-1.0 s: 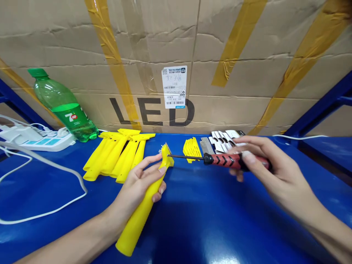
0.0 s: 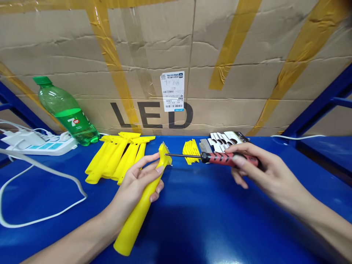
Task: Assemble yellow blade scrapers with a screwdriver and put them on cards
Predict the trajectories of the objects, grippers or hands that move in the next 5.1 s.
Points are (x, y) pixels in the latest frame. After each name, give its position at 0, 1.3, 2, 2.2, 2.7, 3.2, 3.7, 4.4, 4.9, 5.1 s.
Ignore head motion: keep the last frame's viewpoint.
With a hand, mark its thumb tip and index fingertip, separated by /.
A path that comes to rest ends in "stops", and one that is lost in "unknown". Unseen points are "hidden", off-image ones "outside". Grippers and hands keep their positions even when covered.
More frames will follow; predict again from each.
left hand: (167, 166)/(160, 156) (168, 167)/(161, 155) (170, 169)/(160, 154) (170, 169)/(161, 155) (170, 168)/(159, 153) (167, 166)/(159, 153) (167, 167)/(159, 153) (166, 167)/(159, 151) (168, 167)/(159, 153) (166, 166)/(156, 150)
right hand: (231, 157)/(225, 156) (226, 169)/(225, 160) (235, 162)/(236, 144) (237, 159)/(236, 142) (232, 169)/(228, 166) (238, 157)/(228, 155) (232, 160)/(226, 157) (236, 162)/(229, 154) (233, 156)/(225, 156) (229, 163)/(221, 154)

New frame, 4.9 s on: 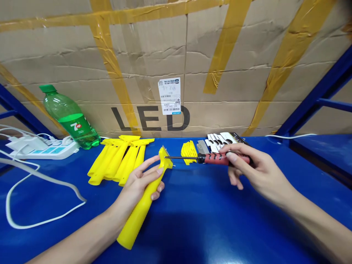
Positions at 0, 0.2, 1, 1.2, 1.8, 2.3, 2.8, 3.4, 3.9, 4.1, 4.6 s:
right hand: (225, 155)/(219, 155) (222, 161)/(216, 153) (228, 151)/(216, 152) (226, 155)/(218, 152) (223, 157)/(214, 154) (225, 159)/(218, 153) (227, 155)/(220, 153) (227, 157)/(221, 151) (232, 150)/(224, 153) (223, 163)/(222, 154) (222, 169)/(217, 158)

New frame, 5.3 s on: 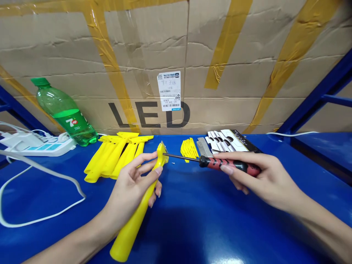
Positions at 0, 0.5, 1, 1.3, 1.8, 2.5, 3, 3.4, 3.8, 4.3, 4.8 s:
yellow scraper with blade: (140, 205) (140, 199) (142, 191) (145, 193) (163, 190) (172, 169) (144, 163) (138, 165) (153, 166) (199, 162) (200, 164)
red and black screwdriver: (214, 163) (211, 164) (218, 163) (215, 162) (224, 159) (238, 163) (205, 182) (185, 175) (189, 179) stops
black and white packaging card: hidden hidden hidden hidden hidden hidden hidden hidden (218, 137) (233, 142) (243, 137)
left hand: (170, 166)/(159, 157) (167, 163)/(158, 149) (161, 163)/(161, 145) (165, 170)/(167, 151) (176, 174)/(182, 168) (185, 160)/(192, 151) (158, 150)/(159, 142) (149, 150)/(152, 142) (166, 154)/(168, 145) (212, 157)/(215, 149) (216, 158)/(219, 151)
right hand: (220, 168)/(210, 157) (217, 157)/(215, 168) (217, 167)/(210, 160) (194, 164)/(195, 167) (203, 161)/(205, 165) (221, 154)/(221, 150) (194, 169)/(190, 157) (177, 165)/(176, 156) (200, 144)/(198, 148) (237, 146)/(238, 138) (254, 140)/(245, 134)

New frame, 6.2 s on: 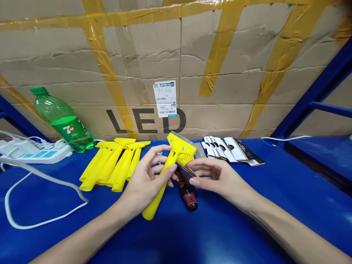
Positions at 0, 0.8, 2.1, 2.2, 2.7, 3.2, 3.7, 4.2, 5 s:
yellow scraper with blade: (164, 177) (161, 130) (177, 146) (180, 144) (185, 149) (190, 162) (205, 176) (199, 174) (184, 168)
black and white packaging card: (186, 169) (204, 153) (197, 150) (201, 144) (201, 153) (201, 169) (197, 173) (179, 157) (196, 136)
left hand: (178, 165)/(172, 149) (159, 126)/(157, 113) (178, 147)/(174, 135) (178, 144)/(172, 130) (167, 136)/(168, 132) (176, 146)/(167, 147) (189, 156)/(175, 155) (177, 137)/(174, 139) (187, 182)/(185, 163)
right hand: (189, 183)/(186, 167) (205, 159)/(204, 149) (205, 159)/(202, 146) (209, 156)/(206, 145) (215, 155)/(214, 148) (206, 170)/(203, 144) (202, 174)/(205, 156) (185, 155)/(186, 146) (200, 137)/(201, 132)

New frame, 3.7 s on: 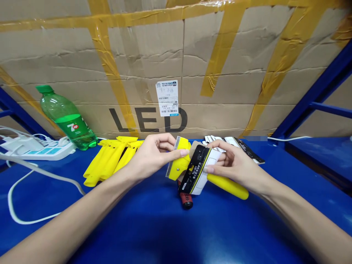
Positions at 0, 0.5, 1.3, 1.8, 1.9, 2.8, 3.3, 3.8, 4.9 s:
yellow scraper with blade: (206, 172) (199, 170) (184, 164) (173, 168) (171, 166) (177, 158) (134, 167) (78, 164) (86, 170)
black and white packaging card: (199, 169) (182, 154) (199, 135) (199, 146) (196, 147) (207, 149) (170, 149) (117, 139) (106, 148)
pile of yellow scraper handles: (111, 159) (111, 159) (111, 159) (111, 159) (111, 159) (111, 159) (111, 159) (111, 159) (120, 166)
yellow scraper handle without blade: (136, 159) (136, 159) (136, 159) (136, 159) (136, 159) (136, 159) (136, 159) (136, 159) (155, 166)
left hand: (190, 153)/(177, 152) (179, 135)/(176, 137) (188, 178)/(187, 161) (194, 161)/(189, 158) (192, 162)/(187, 157) (181, 167)/(182, 157) (158, 165)/(155, 161) (100, 152)/(94, 154) (98, 157)/(92, 159)
right hand: (203, 170)/(206, 154) (187, 152)/(188, 144) (201, 136)/(202, 131) (203, 146)/(205, 146) (203, 146)/(208, 150) (209, 148)/(210, 148) (167, 150)/(170, 149) (114, 134)/(115, 139) (109, 157)/(106, 159)

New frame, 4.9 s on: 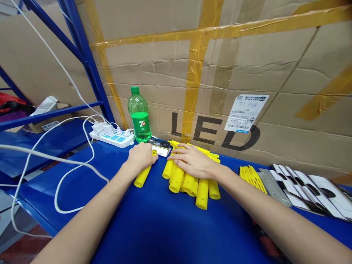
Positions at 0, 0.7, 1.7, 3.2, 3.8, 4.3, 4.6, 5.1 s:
red and black screwdriver: (264, 239) (264, 239) (264, 239) (264, 239) (239, 208) (249, 214) (259, 221) (268, 226)
pile of yellow scraper handles: (190, 175) (194, 174) (198, 172) (216, 172) stops
yellow scraper handle without blade: (213, 183) (217, 183) (213, 177) (213, 177) (212, 179) (211, 177) (214, 177) (217, 156)
left hand: (157, 154)/(150, 155) (157, 152)/(160, 147) (190, 157)/(184, 148) (214, 157)/(199, 145) (230, 173)/(224, 168) (229, 172)/(224, 167) (232, 173)/(229, 165) (242, 163)/(240, 146)
right hand: (175, 161)/(167, 160) (178, 161)/(170, 160) (229, 162)/(222, 160) (247, 196)/(231, 185) (254, 227)/(234, 218) (261, 239)/(250, 228) (280, 251)/(264, 237) (301, 261)/(285, 249)

